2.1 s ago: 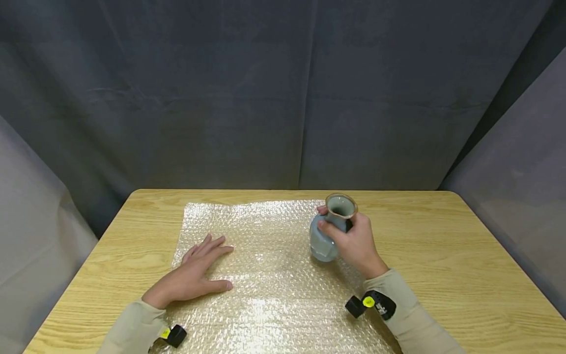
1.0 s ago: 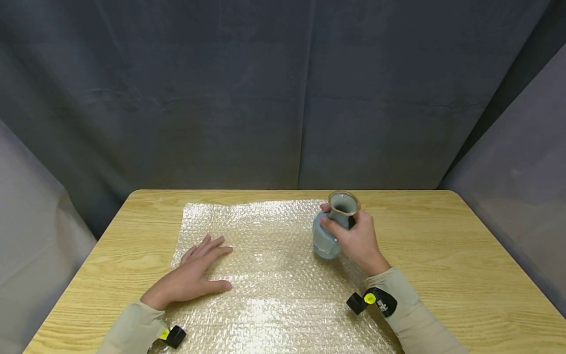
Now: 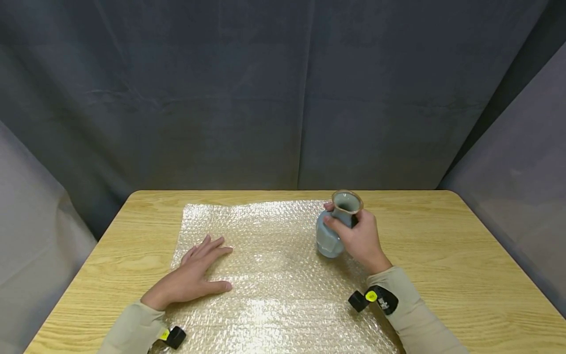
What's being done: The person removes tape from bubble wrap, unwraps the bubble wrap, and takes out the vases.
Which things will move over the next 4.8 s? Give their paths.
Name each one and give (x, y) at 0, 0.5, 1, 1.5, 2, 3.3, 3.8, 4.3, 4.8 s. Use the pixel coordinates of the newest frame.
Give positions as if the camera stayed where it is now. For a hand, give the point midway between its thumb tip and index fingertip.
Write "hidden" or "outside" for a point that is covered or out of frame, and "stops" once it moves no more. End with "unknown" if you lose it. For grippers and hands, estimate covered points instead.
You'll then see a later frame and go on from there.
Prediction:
blue-gray ceramic vase: (336, 225) (339, 224) (342, 223) (346, 221) (350, 219) (358, 215) (361, 215) (365, 214) (368, 214)
right hand: (333, 211) (337, 207) (341, 206) (345, 205) (349, 202) (357, 199) (360, 198) (364, 197) (367, 196)

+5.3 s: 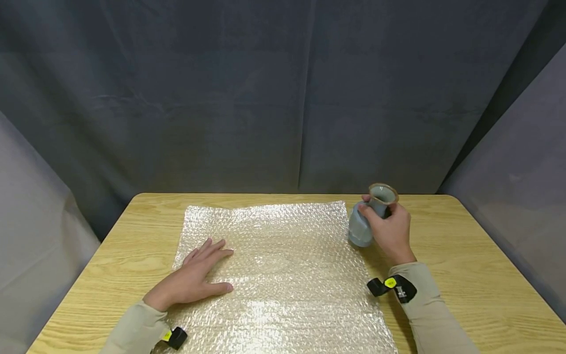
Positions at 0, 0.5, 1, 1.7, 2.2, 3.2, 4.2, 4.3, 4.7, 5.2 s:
blue-gray ceramic vase: (369, 216) (372, 217) (374, 217) (378, 217) (380, 218) (382, 219) (385, 219) (385, 220) (388, 219) (390, 219)
right hand: (369, 199) (372, 199) (374, 200) (379, 200) (380, 201) (383, 202) (385, 202) (386, 201) (388, 202) (392, 201)

